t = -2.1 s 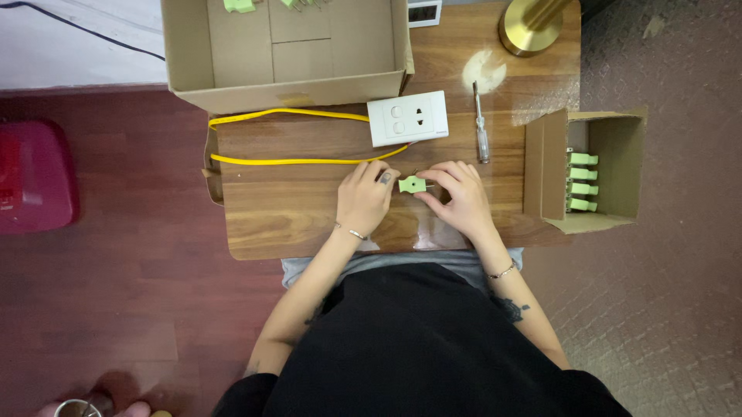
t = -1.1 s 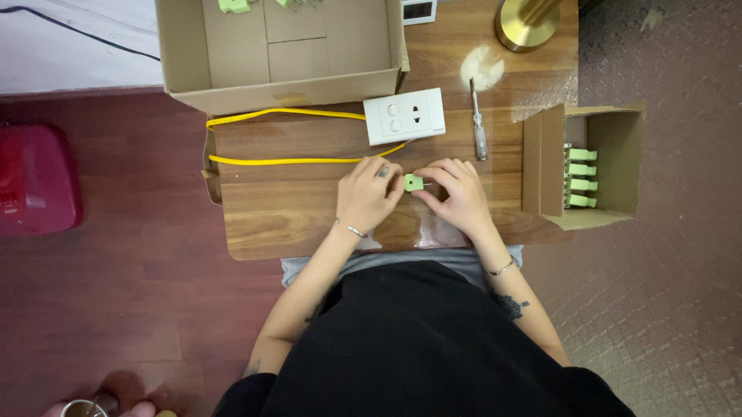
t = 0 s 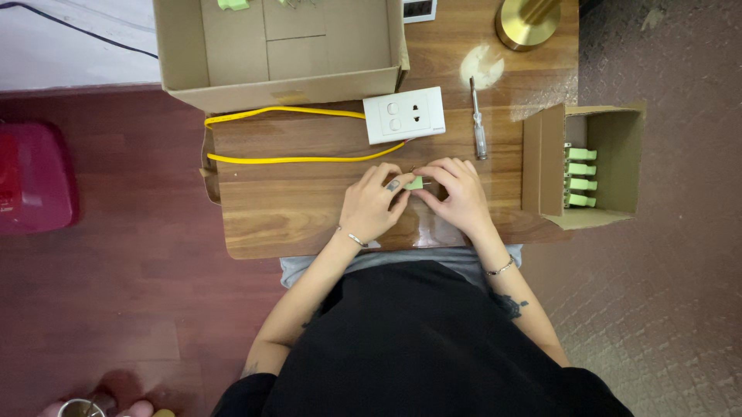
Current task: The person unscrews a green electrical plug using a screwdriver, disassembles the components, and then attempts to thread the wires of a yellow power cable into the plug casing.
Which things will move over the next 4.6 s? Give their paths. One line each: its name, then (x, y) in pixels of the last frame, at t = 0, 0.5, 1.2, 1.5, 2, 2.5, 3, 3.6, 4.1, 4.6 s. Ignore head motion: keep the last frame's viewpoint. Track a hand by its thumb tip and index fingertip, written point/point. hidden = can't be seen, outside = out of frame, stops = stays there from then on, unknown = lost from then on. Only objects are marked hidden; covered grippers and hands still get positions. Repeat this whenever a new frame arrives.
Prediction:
green two-pin plug: (413, 183) (407, 177) (400, 166) (399, 165) (406, 167) (412, 171) (400, 160) stops
clear-handled screwdriver: (478, 120) (478, 120) (478, 120) (478, 120) (478, 120) (478, 120) (475, 119) (483, 152) (432, 182) (429, 184)
left hand: (407, 192)/(410, 181) (397, 190)/(405, 179) (392, 171)/(397, 161) (391, 172)/(393, 161) (399, 177)/(402, 165) (406, 180)/(408, 168) (401, 172)/(398, 158) stops
right hand: (414, 190)/(415, 173) (433, 168)/(426, 165) (416, 171)/(414, 168) (419, 176)/(419, 172) (411, 174)/(418, 170) (412, 171)/(428, 160) (469, 139)/(487, 126) (486, 159)/(492, 154) (440, 194)/(443, 188) (437, 198)/(441, 188)

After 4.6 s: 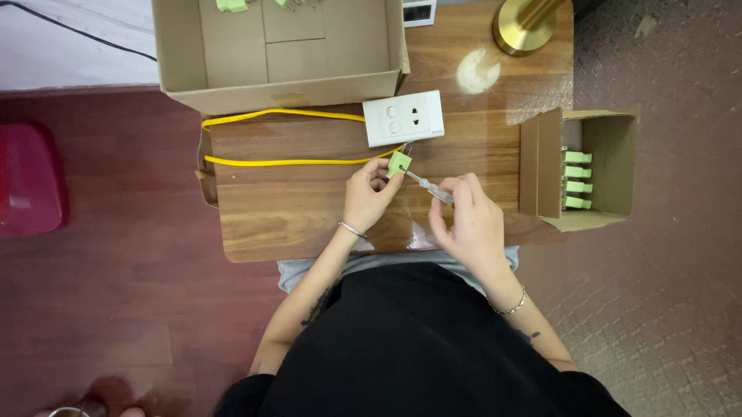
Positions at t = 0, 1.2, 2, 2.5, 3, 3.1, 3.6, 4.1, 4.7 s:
right hand: (437, 200)/(441, 190) (428, 190)/(434, 177) (442, 192)/(440, 168) (433, 193)/(435, 173) (430, 190)/(440, 188) (427, 191)/(436, 185) (431, 188)/(444, 192) stops

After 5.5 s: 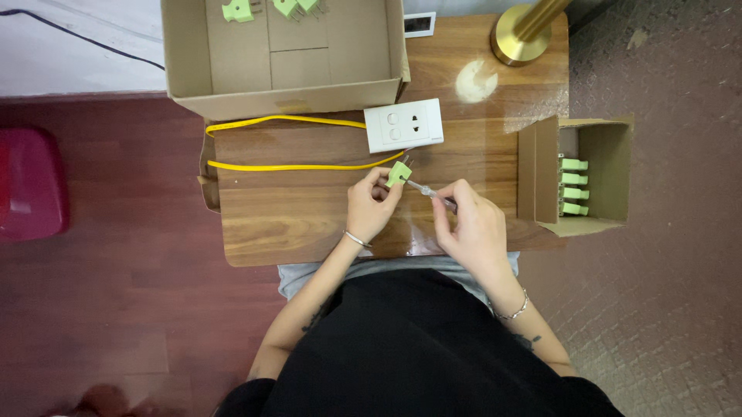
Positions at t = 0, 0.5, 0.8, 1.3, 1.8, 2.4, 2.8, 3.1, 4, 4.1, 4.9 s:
green two-pin plug: (399, 174) (395, 174) (395, 173) (394, 169) (398, 171) (438, 180) (591, 162) hidden hidden hidden (581, 154)
clear-handled screwdriver: (428, 191) (424, 192) (424, 191) (474, 151) (462, 147) stops
green two-pin plug body: (238, 10) (238, 10) (238, 10) (238, 10) (238, 10) (238, 10) (238, 10) (238, 10) (238, 10) (238, 10) (286, 24)
left hand: (397, 186)/(397, 176) (393, 186)/(394, 178) (394, 185)/(393, 175) (392, 179)/(392, 171) (395, 178)/(396, 172) (441, 186)/(436, 174) (581, 182)/(591, 159) (605, 156)/(604, 157) (600, 160)/(601, 169) (605, 166)/(606, 180) (244, 4)/outside
right hand: (435, 203)/(440, 199) (425, 197)/(446, 200) (427, 197)/(447, 202) (477, 167)/(487, 168) (460, 161)/(471, 162) (458, 160)/(469, 156) (472, 157)/(482, 150) (480, 158)/(485, 154) (477, 155)/(482, 149) (479, 153)/(482, 148) (485, 156)/(486, 153)

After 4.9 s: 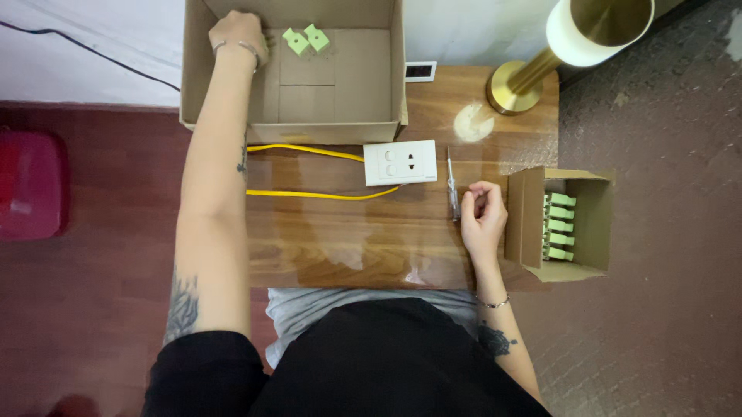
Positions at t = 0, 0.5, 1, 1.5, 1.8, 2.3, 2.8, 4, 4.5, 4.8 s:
clear-handled screwdriver: (451, 184) (451, 184) (451, 184) (448, 184) (450, 187) (465, 202) (420, 205) (405, 212) (401, 217) (410, 213)
green two-pin plug body: (290, 71) (325, 85) (398, 218) (406, 214) (403, 214) (401, 213) stops
left hand: (254, 48)/(251, 38) (332, 96)/(325, 76) (406, 230)/(406, 208) (413, 224)/(405, 206) (407, 224)/(402, 204) (403, 224)/(399, 207) (404, 224)/(399, 207) (398, 226)/(399, 208) (398, 228)/(397, 211) (403, 222)/(400, 208)
right hand: (470, 194)/(471, 191) (467, 193)/(468, 189) (462, 195)/(465, 189) (444, 199)/(461, 193) (448, 200)/(462, 201) (455, 201)/(465, 199) (411, 204)/(419, 199) (399, 212)/(400, 208) (395, 226)/(393, 204) (398, 217)/(404, 207)

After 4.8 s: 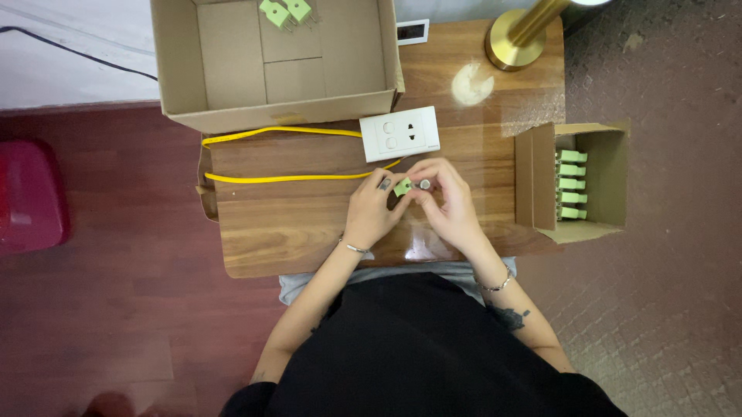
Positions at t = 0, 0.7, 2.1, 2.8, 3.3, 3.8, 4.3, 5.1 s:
clear-handled screwdriver: (420, 185) (417, 188) (424, 190) (418, 179) (425, 182) (487, 155) (468, 147) (470, 145)
right hand: (406, 190)/(413, 179) (404, 193)/(408, 183) (403, 197)/(418, 181) (412, 190)/(413, 162) (415, 184)/(418, 170) (484, 160)/(498, 159) (468, 166)/(475, 163) (437, 183)/(433, 178)

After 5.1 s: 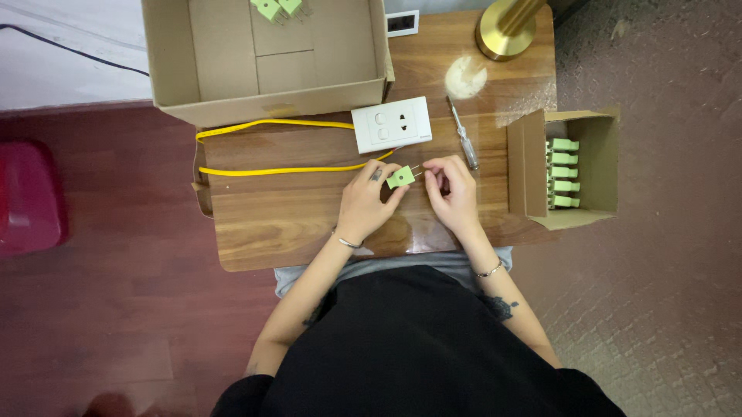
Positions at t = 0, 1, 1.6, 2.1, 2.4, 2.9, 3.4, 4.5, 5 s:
green two-pin plug body: (401, 177) (399, 190) stops
green plug cover: hidden (400, 189) (406, 184) (406, 169) (406, 174) (406, 173) (415, 166) (429, 158) (429, 158)
left hand: (406, 190)/(400, 171) (394, 205)/(395, 183) (394, 206)/(391, 184) (395, 204)/(393, 183) stops
right hand: (429, 171)/(425, 166) (405, 203)/(403, 180) (410, 195)/(409, 175) (418, 174)/(410, 164) (419, 176)/(411, 168) (419, 175)/(409, 172) (422, 172)/(416, 165) (414, 184)/(414, 184) (420, 180)/(419, 179)

